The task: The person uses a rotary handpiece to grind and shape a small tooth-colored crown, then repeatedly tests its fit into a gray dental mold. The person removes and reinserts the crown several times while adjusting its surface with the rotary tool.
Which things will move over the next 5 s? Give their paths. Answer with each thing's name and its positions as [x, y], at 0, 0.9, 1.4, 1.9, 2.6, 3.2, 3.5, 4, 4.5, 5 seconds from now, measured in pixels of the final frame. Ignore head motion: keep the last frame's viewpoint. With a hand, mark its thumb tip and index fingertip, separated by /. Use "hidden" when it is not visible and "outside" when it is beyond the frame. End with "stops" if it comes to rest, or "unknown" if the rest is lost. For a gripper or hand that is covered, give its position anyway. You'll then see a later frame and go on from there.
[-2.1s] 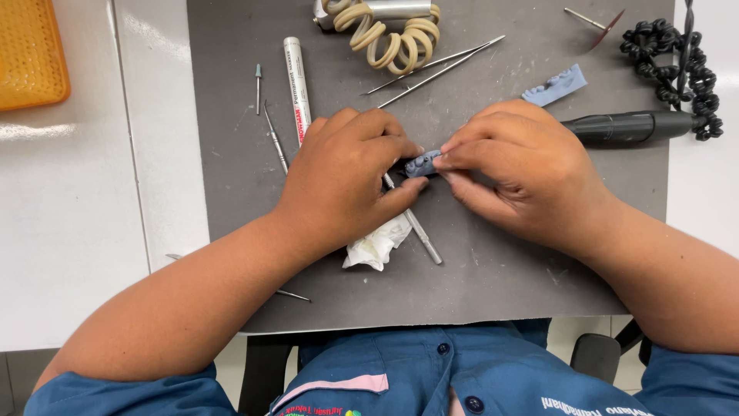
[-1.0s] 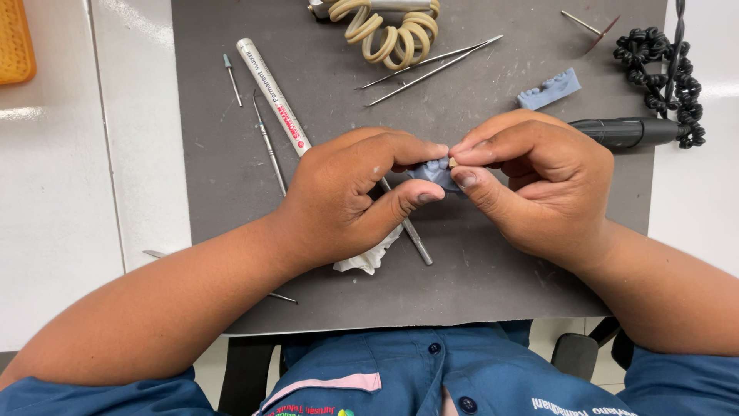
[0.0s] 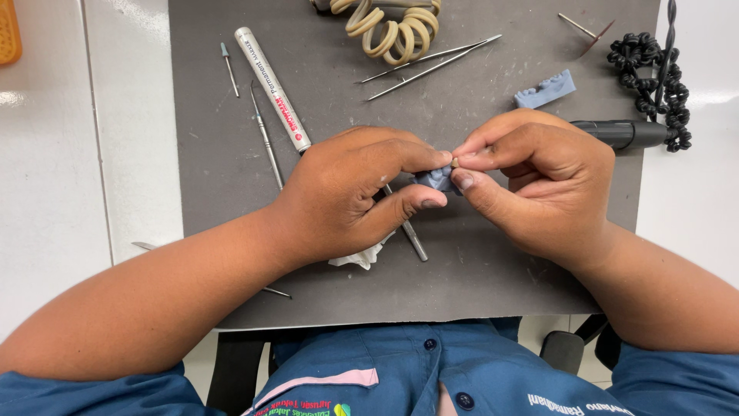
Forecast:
gray dental mold with crown socket: [436, 179] [439, 186] [437, 183] [447, 190] [456, 200] [450, 204] [445, 198] [458, 226] [461, 231] [429, 136]
small tooth-colored crown: [455, 163] [457, 170] [456, 173] [462, 186] hidden hidden hidden [442, 236] [458, 210] [471, 187]
left hand: [440, 207]/[437, 160] [443, 212]/[439, 172] [443, 206]/[446, 162] [435, 221]/[439, 186] [432, 228]/[443, 210] [437, 238]/[439, 207] [437, 223]/[428, 209] [438, 234]/[432, 205] [430, 245]/[440, 233] [408, 157]/[406, 135]
right hand: [465, 177]/[473, 165] [468, 183]/[475, 174] [466, 184]/[471, 164] [474, 183]/[470, 158] [460, 228]/[486, 204] [465, 231]/[478, 207] [465, 225]/[481, 207] [457, 251]/[483, 237] [454, 262]/[481, 243] [496, 150]/[498, 122]

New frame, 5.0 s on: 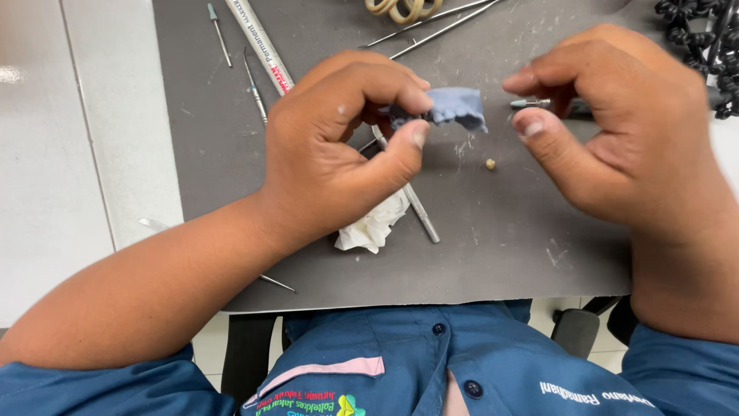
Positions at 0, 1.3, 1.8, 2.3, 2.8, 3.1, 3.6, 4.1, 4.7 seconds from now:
gray dental mold with crown socket: [445, 107] [444, 120] [456, 123] [464, 138] [465, 143] [465, 145] [452, 139] [442, 126] [452, 121]
small tooth-colored crown: [490, 164] [519, 123] [496, 139] [476, 159] [475, 166] [475, 166] [468, 156] [465, 140] [452, 141]
left hand: [420, 132]/[418, 107] [443, 175]/[456, 59] [438, 163]/[458, 66] [446, 184]/[462, 100] [451, 192]/[470, 104] [451, 193]/[466, 113] [448, 181]/[436, 108] [440, 171]/[416, 98] [431, 157]/[451, 61]
right hand: [519, 121]/[523, 89] [534, 119]/[526, 109] [505, 148]/[507, 123] [490, 166]/[491, 120] [491, 166]/[501, 122] [497, 162]/[504, 127] [489, 154]/[518, 126] [477, 192]/[504, 168] [613, 51]/[606, 19]

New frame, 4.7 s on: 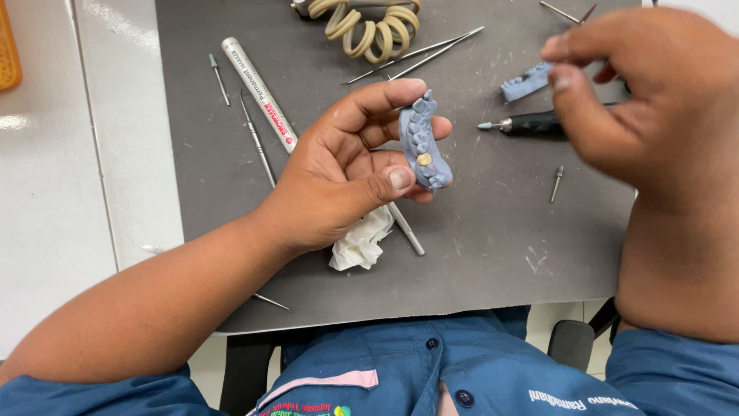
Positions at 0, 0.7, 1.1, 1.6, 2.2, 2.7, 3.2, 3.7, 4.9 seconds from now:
gray dental mold with crown socket: [423, 142] [423, 149] [423, 145] [425, 151] [427, 150] [428, 149] [432, 153] [434, 159] [432, 171]
gray opposing dental mold: [527, 82] [524, 66] [463, 147] [455, 153] [453, 151] [455, 149] [460, 151] stops
small tooth-colored crown: [424, 159] [423, 169] [436, 169] [441, 174] [443, 172] [444, 171] [447, 176] [449, 180] [442, 172]
left hand: [406, 173]/[418, 92] [408, 180]/[416, 92] [419, 185]/[419, 102] [420, 191]/[423, 110] [420, 191]/[424, 108] [423, 192]/[425, 112] [425, 196]/[429, 112] [428, 203]/[430, 102] [422, 195]/[435, 110]
right hand: [557, 78]/[546, 53] [525, 105]/[534, 71] [474, 188]/[476, 142] [472, 196]/[475, 155] [474, 187]/[478, 152] [471, 187]/[480, 151] [473, 189]/[484, 162] [479, 191]/[476, 157] [450, 208]/[482, 133]

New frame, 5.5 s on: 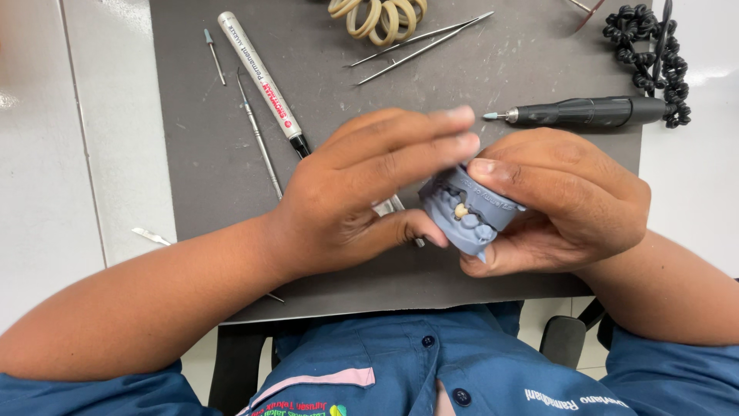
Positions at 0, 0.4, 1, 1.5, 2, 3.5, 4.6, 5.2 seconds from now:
gray dental mold with crown socket: [454, 224] [458, 235] [445, 252] [411, 256] [397, 200] [422, 161] [423, 159] [432, 210]
gray opposing dental mold: [483, 200] [484, 206] [463, 228] [454, 246] [444, 191] [462, 148] [461, 148] [473, 201]
small tooth-colored crown: [461, 210] [464, 220] [438, 228] [427, 227] [418, 176] [441, 144] [439, 142] [448, 188]
left hand: [448, 245]/[462, 142] [447, 253]/[459, 169] [440, 251]/[455, 193] [442, 269]/[444, 207] [430, 218]/[438, 129] [416, 188]/[421, 135] [412, 184]/[421, 131] [427, 230]/[433, 189]
right hand: [449, 255]/[482, 168] [463, 266]/[486, 171] [437, 263]/[464, 205] [438, 263]/[473, 190] [442, 225]/[476, 164] [486, 156]/[489, 132] [489, 152]/[488, 132] [487, 190]/[501, 153]

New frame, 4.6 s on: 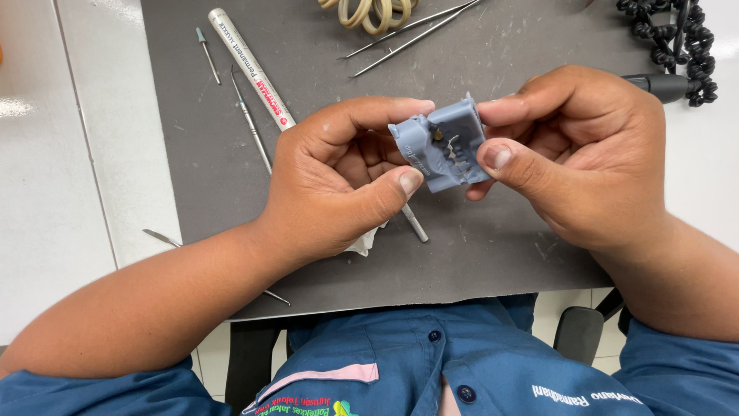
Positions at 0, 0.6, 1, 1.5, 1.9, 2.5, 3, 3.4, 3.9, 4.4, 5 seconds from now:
gray dental mold with crown socket: [421, 154] [429, 209] [440, 246] [443, 244] [442, 256] [434, 251] [438, 248] [432, 193] [432, 169] [430, 166] [428, 161]
gray opposing dental mold: [461, 141] [474, 197] [487, 254] [487, 254] [489, 265] [489, 259] [482, 253] [476, 184] [472, 159] [469, 156] [463, 150]
small tooth-colored crown: [438, 135] [445, 185] [457, 261] [463, 268] [464, 284] [466, 281] [463, 255] [456, 217] [450, 180] [445, 151] [442, 146]
left hand: [411, 179]/[418, 124] [426, 228]/[427, 188] [424, 277]/[447, 284] [428, 280]/[451, 287] [428, 290]/[450, 305] [435, 293]/[453, 303] [433, 285]/[445, 270] [425, 224]/[429, 164] [420, 185]/[420, 143] [415, 175]/[422, 135] [414, 163]/[419, 133]
right hand: [490, 144]/[489, 123] [488, 184]/[502, 145] [503, 250]/[515, 226] [506, 250]/[518, 239] [508, 270]/[522, 271] [510, 272]/[524, 265] [500, 233]/[514, 217] [505, 196]/[504, 155] [491, 160]/[491, 147] [492, 159]/[488, 148] [486, 154]/[484, 149]

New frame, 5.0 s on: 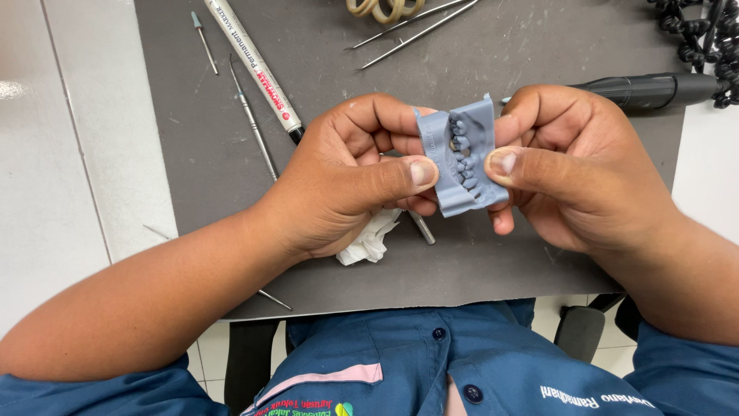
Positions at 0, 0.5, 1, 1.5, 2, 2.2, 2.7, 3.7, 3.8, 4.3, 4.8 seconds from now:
gray dental mold with crown socket: [441, 164] [446, 180] [444, 179] [438, 174] [437, 180] [442, 170] [451, 160] [435, 133] stops
gray opposing dental mold: [479, 153] [482, 164] [482, 164] [520, 148] [452, 109] [467, 106] stops
small tooth-colored crown: [455, 146] [457, 157] [454, 156] [454, 150] [448, 160] [444, 150] [434, 143] [430, 155] [437, 170] [446, 176] [450, 189]
left hand: [424, 164]/[430, 131] [431, 191]/[426, 144] [431, 190]/[427, 143] [417, 178]/[432, 128] [414, 191]/[422, 143] [420, 189]/[409, 149] [425, 174]/[423, 132] [420, 170]/[418, 148] [431, 177]/[433, 159] [442, 194]/[441, 172] [444, 196]/[439, 181]
right hand: [501, 156]/[498, 150] [505, 162]/[499, 149] [502, 164]/[501, 148] [536, 147]/[529, 132] [474, 114]/[476, 70] [483, 147]/[492, 77] [456, 169]/[474, 129] [459, 172]/[462, 130] [467, 174]/[460, 155] [463, 167]/[453, 176] [549, 126]/[579, 75]

